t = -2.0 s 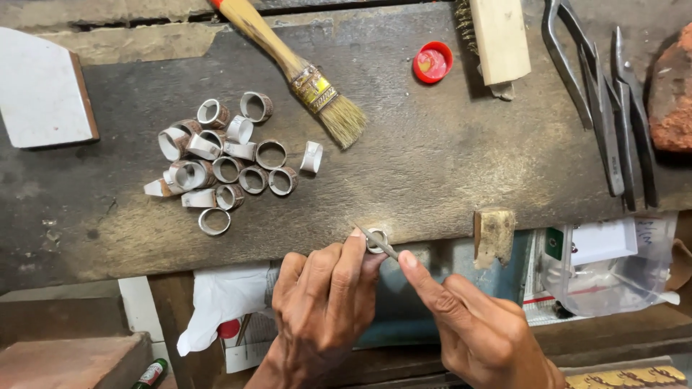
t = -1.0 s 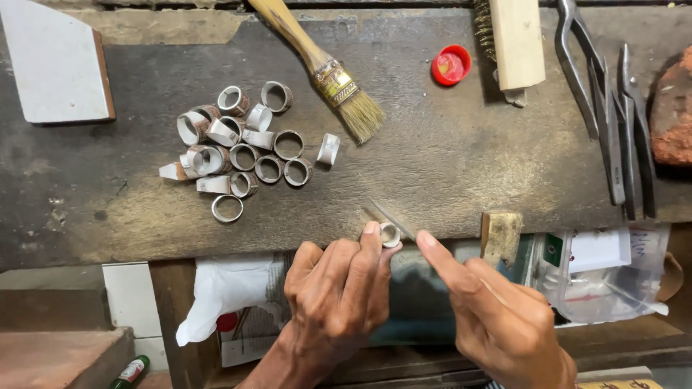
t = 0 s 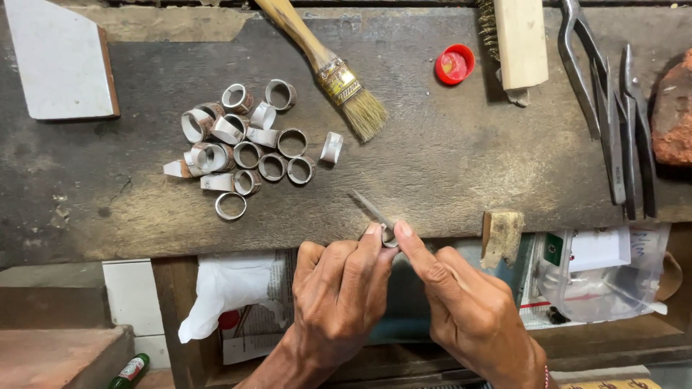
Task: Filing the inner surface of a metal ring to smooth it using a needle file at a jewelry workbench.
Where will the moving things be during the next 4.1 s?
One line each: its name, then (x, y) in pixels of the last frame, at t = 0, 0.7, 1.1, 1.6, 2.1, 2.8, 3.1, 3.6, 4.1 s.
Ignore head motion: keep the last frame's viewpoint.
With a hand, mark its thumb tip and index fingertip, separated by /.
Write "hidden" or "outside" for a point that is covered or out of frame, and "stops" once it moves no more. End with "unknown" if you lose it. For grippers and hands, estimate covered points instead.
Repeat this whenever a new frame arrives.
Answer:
silver metal ring: (388, 236) (391, 233) (389, 233) (394, 231) (400, 234) stops
needle file: (378, 215) (397, 222) (388, 205) (394, 214) (402, 226) (392, 211) (405, 237) (397, 226) (400, 231)
left hand: (396, 245)/(380, 232) (394, 246)/(376, 230) (395, 245)/(377, 230) (396, 244)/(380, 229) (410, 243)/(391, 230) stops
right hand: (426, 267)/(405, 232) (443, 278)/(426, 243) (438, 262)/(415, 227) (440, 267)/(421, 233) (449, 275)/(433, 243) (449, 262)/(421, 230) (456, 287)/(431, 254) (453, 281)/(426, 249) (455, 286)/(425, 252)

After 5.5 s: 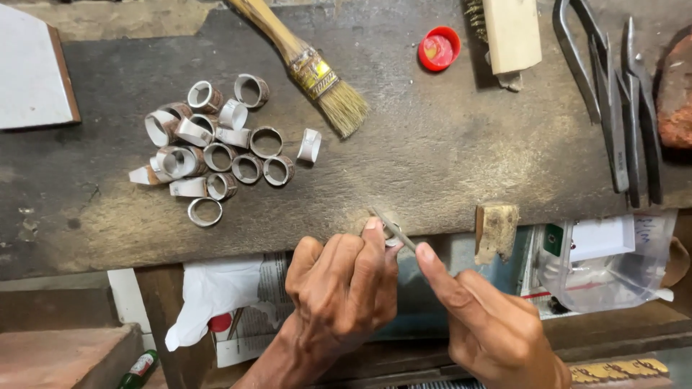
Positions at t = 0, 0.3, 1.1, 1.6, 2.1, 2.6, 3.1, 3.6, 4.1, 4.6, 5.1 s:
needle file: (398, 232) (386, 208) (394, 222) (388, 218) (382, 208) (377, 207) (374, 204) (380, 207) (385, 210) (407, 228) (411, 227)
right hand: (450, 285)/(424, 253) (437, 265)/(416, 228) (448, 279)/(418, 245) (440, 275)/(415, 240) (441, 264)/(409, 231) (440, 260)/(406, 226) (445, 260)/(410, 222) (444, 261)/(415, 225) (448, 269)/(411, 234) (458, 285)/(436, 250) (458, 285)/(434, 249)

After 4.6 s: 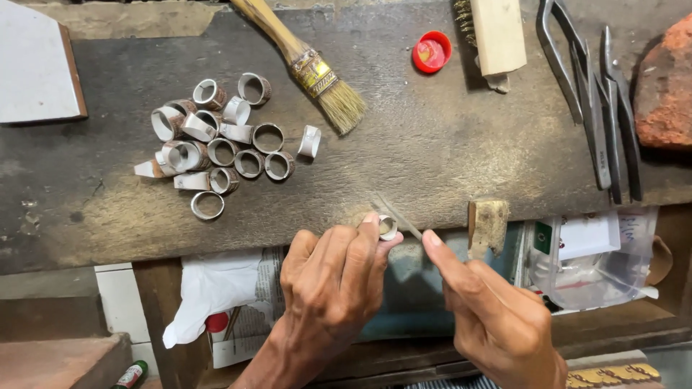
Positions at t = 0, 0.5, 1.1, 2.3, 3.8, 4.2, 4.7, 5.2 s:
needle file: (402, 220) (406, 219) (386, 221) (392, 197) (396, 232) (399, 224) (395, 234) (385, 221)
right hand: (452, 275)/(430, 240) (451, 274)/(428, 239) (438, 275)/(412, 244) (434, 259)/(418, 222) (450, 282)/(425, 248) (447, 277)/(424, 242) (451, 286)/(422, 252) (437, 278)/(412, 245)

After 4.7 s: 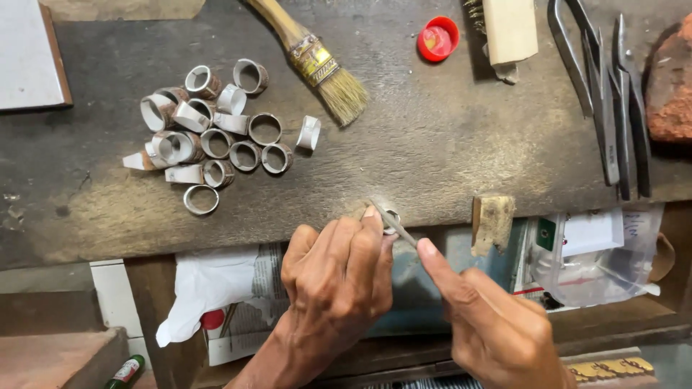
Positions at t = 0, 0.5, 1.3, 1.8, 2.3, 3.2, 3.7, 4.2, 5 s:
silver metal ring: (389, 223) (390, 222) (391, 224) (390, 223) (391, 223) (420, 256) (415, 260) (419, 267) (413, 268)
needle file: (398, 226) (388, 213) (400, 220) (396, 205) (402, 219) (429, 243) (416, 243) (438, 239) (423, 226)
left hand: (390, 234)/(376, 216) (391, 234)/(377, 221) (400, 233)/(382, 214) (394, 235)/(380, 217) (394, 235)/(379, 218) (416, 282)/(416, 244) (413, 282)/(420, 252) (410, 288)/(408, 267) (410, 290)/(410, 255)
right hand: (455, 280)/(426, 245) (440, 272)/(416, 237) (454, 275)/(433, 240) (452, 262)/(425, 226) (458, 265)/(425, 232) (433, 271)/(431, 256) (429, 270)/(423, 255) (440, 265)/(427, 248) (433, 256)/(423, 239)

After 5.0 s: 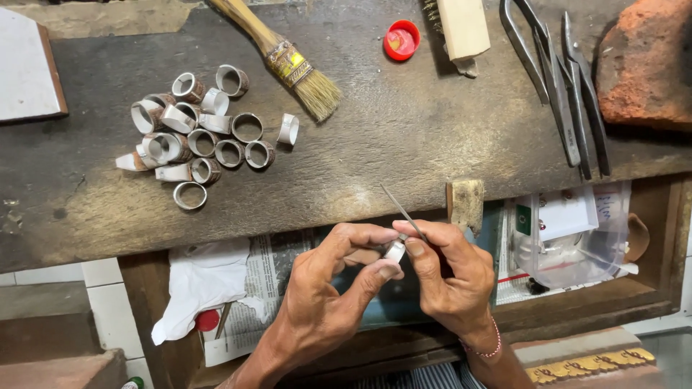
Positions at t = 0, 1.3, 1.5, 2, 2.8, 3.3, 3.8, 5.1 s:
silver metal ring: (396, 251) (382, 244) (382, 245) (379, 243) (380, 245) (376, 243) (378, 245) (379, 250)
needle file: (404, 213) (382, 228) (380, 228) (373, 234) (371, 237) (379, 231) (372, 219) (367, 220)
left hand: (392, 269)/(391, 237) (388, 263)/(384, 237) (386, 262)/(383, 240) (378, 259)/(383, 250) (382, 259)/(380, 234) (377, 260)/(373, 253) (382, 264)/(378, 254) (389, 265)/(373, 238)
right hand: (415, 240)/(405, 225) (399, 254)/(401, 228) (400, 255)/(400, 229) (394, 256)/(401, 228) (396, 257)/(397, 233) (399, 254)/(403, 228) (395, 247)/(398, 219) (392, 247)/(396, 220)

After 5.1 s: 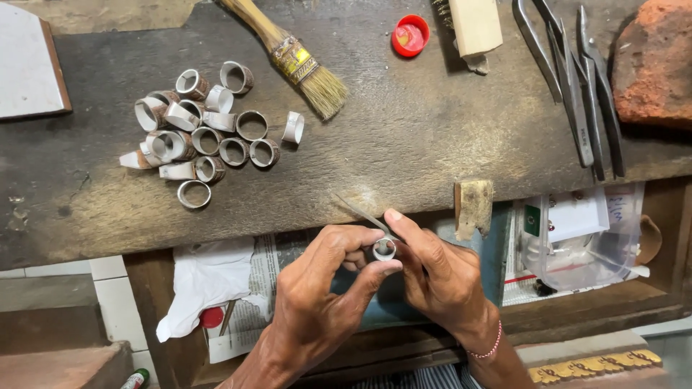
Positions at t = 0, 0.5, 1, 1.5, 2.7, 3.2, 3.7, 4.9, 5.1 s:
silver metal ring: (384, 250) (370, 223) (368, 210) stops
needle file: (372, 218) (405, 217) (394, 211) (387, 219) (369, 195) (372, 195) (364, 193) (370, 189) (373, 192)
left hand: (394, 265)/(378, 237) (382, 238)/(366, 216) (378, 220)/(359, 199) (374, 216)/(361, 201) (375, 217)/(362, 202) (374, 222)/(363, 200) (372, 219)/(359, 199) stops
right hand: (397, 246)/(401, 219) (414, 248)/(417, 216) (422, 261)/(415, 227) (421, 262)/(406, 230) (409, 237)/(391, 208) (412, 241)/(399, 209) (416, 236)/(390, 207) (414, 245)/(394, 210) (417, 244)/(402, 210)

